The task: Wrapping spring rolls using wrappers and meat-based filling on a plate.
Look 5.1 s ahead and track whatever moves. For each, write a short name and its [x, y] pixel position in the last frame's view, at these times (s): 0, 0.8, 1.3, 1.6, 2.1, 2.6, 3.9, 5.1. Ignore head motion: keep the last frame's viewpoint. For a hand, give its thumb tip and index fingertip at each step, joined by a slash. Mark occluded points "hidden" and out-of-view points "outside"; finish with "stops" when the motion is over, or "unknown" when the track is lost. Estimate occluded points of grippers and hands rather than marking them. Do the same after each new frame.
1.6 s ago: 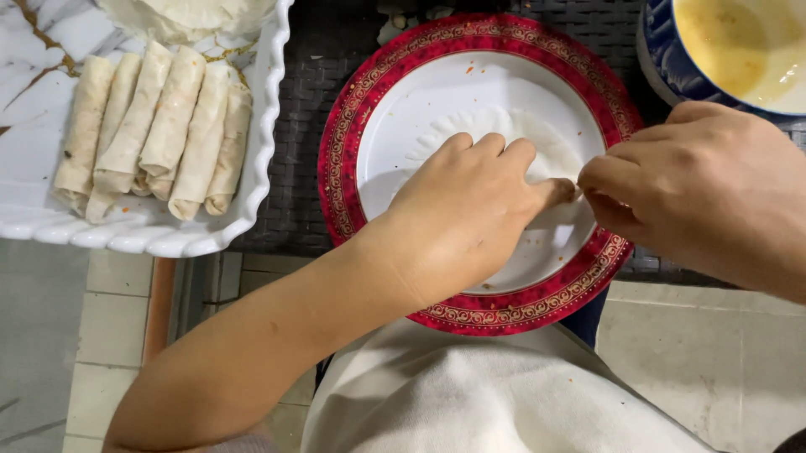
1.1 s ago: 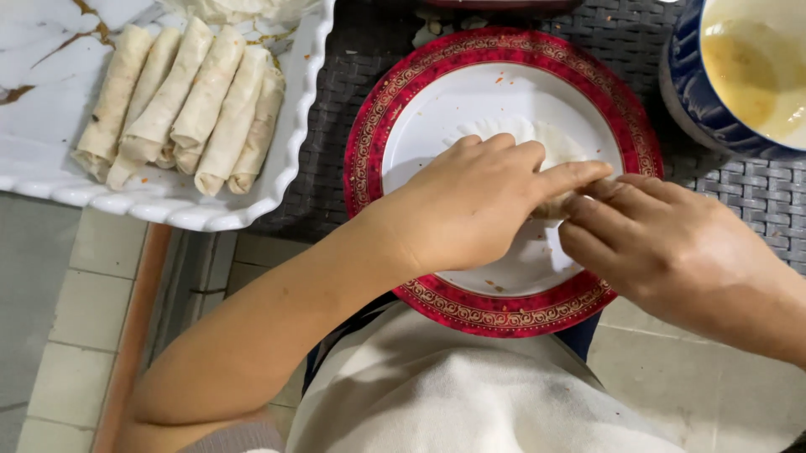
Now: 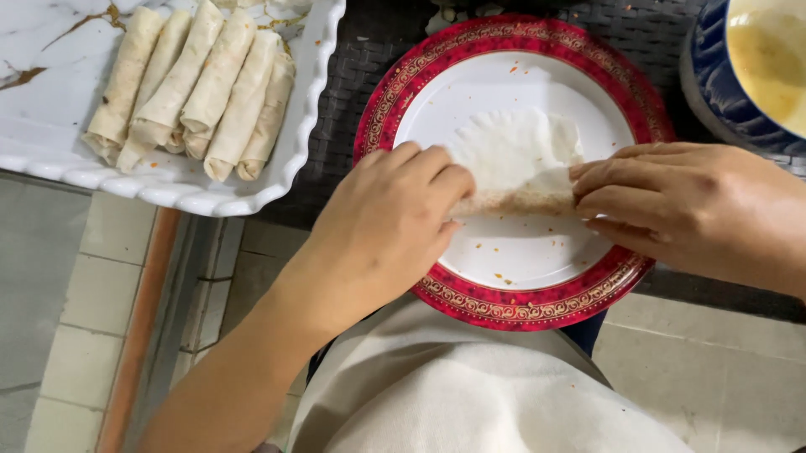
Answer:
spring roll: [516, 195] [516, 194] [520, 194] [528, 197] [534, 195] [536, 197] [537, 177] [526, 207]
left hand: [453, 220]/[470, 193] [456, 186]/[438, 169] [453, 186]/[441, 180] [475, 184]/[485, 170] [480, 211]/[505, 189] [490, 208]/[491, 198] [512, 189]/[509, 176] [529, 261]/[562, 223]
right hand: [602, 231]/[589, 204] [603, 232]/[586, 199] [611, 242]/[579, 206] [611, 239]/[578, 198] [603, 234]/[585, 201] [616, 238]/[582, 201] [577, 203]/[575, 176] unknown

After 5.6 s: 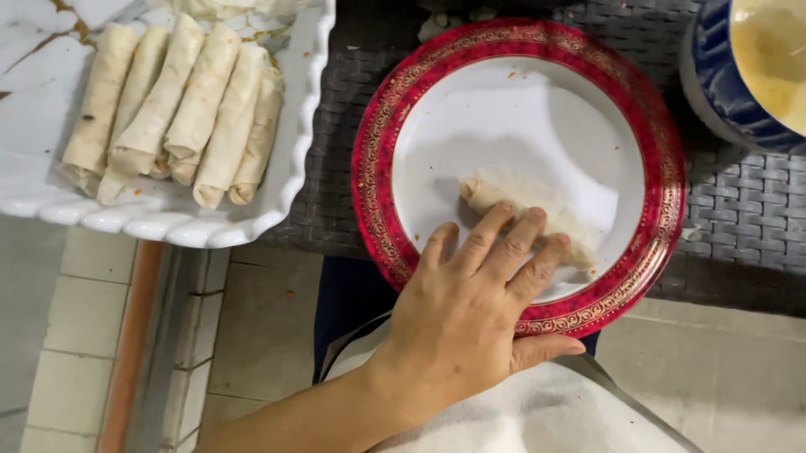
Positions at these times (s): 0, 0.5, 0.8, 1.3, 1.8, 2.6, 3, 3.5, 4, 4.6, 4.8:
spring roll: [529, 220] [512, 217] [511, 215] [510, 212] [513, 210] [527, 214] [530, 215] [554, 224] [558, 208] [600, 163] [550, 212]
left hand: [581, 355]/[554, 240] [566, 343]/[539, 244] [567, 341]/[535, 242] [568, 338]/[538, 238] [569, 338]/[540, 234] [579, 339]/[547, 237] [584, 342]/[558, 240] [521, 231]/[534, 205] [548, 186]/[544, 166] [574, 170]/[576, 149] [526, 200]/[545, 184]
right hand: [737, 174]/[713, 152] [479, 188]/[466, 176] [530, 197]/[518, 180] [624, 172]/[611, 149] [658, 186]/[645, 162] [584, 232]/[581, 209] [547, 173]/[544, 156] [576, 273]/[582, 240] [582, 246]/[584, 212] [613, 204]/[625, 139] [571, 229]/[562, 188]

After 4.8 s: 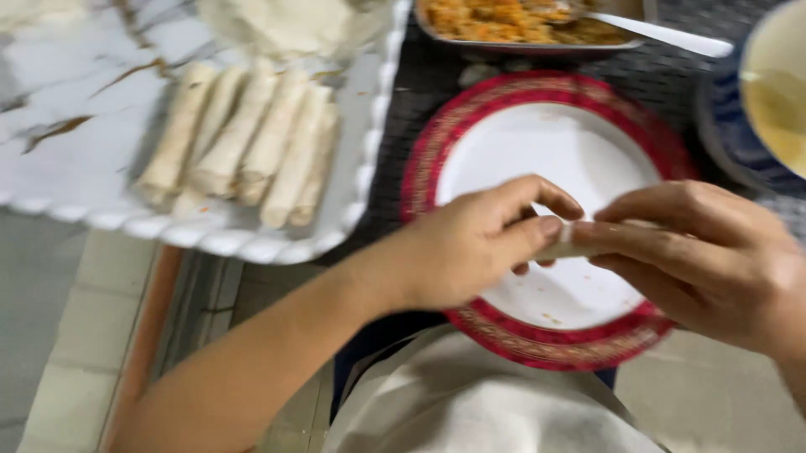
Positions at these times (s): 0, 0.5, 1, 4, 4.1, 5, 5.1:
spring roll: [582, 242] [313, 206] [208, 153] hidden hidden [231, 126] [231, 126]
thin spring roll wrapper: hidden hidden hidden [465, 100] [508, 136] [493, 245] [497, 242]
thin spring roll wrapper: hidden hidden hidden [465, 100] [508, 136] [493, 245] [497, 242]
left hand: [567, 227]/[578, 217] [337, 243]/[313, 216] [232, 188]/[215, 180] [394, 70]/outside [438, 120]/[462, 47] [480, 345]/[481, 321] [483, 344]/[480, 325]
right hand: [597, 260]/[593, 222] [379, 196]/[352, 183] [271, 103]/[270, 95] unknown

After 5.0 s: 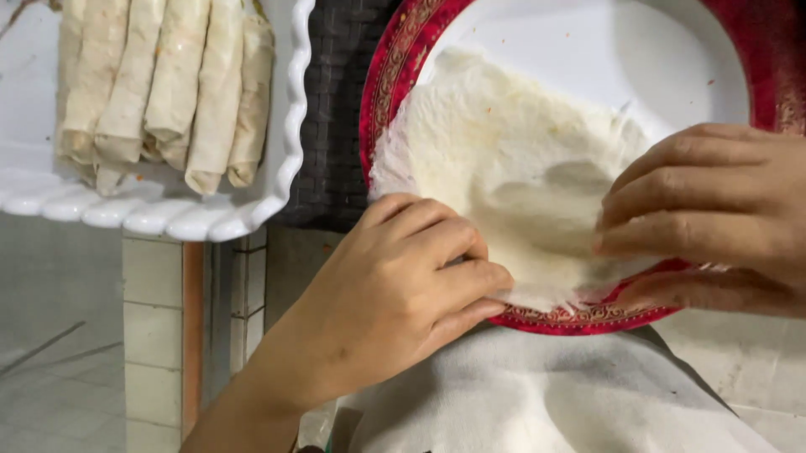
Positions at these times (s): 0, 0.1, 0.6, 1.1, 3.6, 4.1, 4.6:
thin spring roll wrapper: [510, 182] [516, 178] [508, 173] [511, 185] hidden hidden [735, 64]
thin spring roll wrapper: [510, 182] [516, 178] [508, 173] [511, 185] [474, 205] hidden hidden
left hand: [499, 320]/[498, 291] [503, 319]/[498, 296] [503, 310]/[510, 299] [620, 326]/[563, 295] [310, 178]/[360, 128] unknown
right hand: [642, 308]/[609, 248] [635, 333]/[593, 280] [601, 293]/[586, 272] [637, 287]/[597, 288] unknown

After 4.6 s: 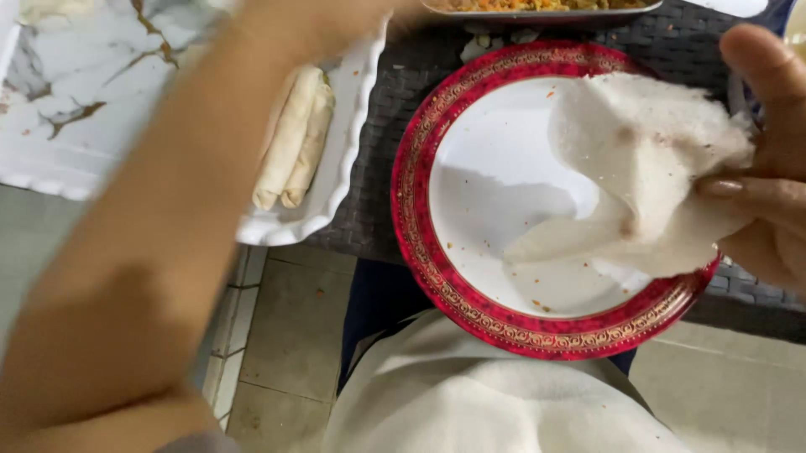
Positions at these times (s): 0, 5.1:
thin spring roll wrapper: [636, 176] [545, 184]
metal spoon: [720, 5] [604, 239]
right hand: [696, 198]/[726, 61] [674, 261]/[644, 240]

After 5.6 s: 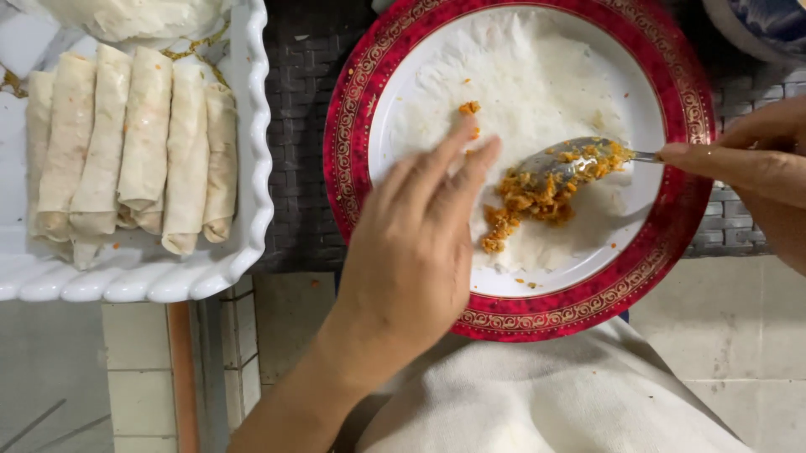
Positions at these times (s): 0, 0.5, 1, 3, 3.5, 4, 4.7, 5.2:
metal spoon: [617, 155] [605, 226] [609, 215] hidden hidden [641, 100] [644, 124] hidden
portion of orange meat filling: [535, 195] [534, 197] [536, 196] [541, 168] [516, 193] [546, 189] [608, 151] [560, 175]
left hand: [461, 200]/[485, 132] [470, 203]/[510, 150] [474, 223]/[512, 171] [528, 221]/[519, 158] [458, 227]/[467, 203] [488, 184]/[537, 130] [580, 173]/[595, 124] [508, 196]/[539, 146]
right hand: [690, 180]/[671, 169] [673, 246]/[638, 226] [692, 233]/[657, 214] unknown

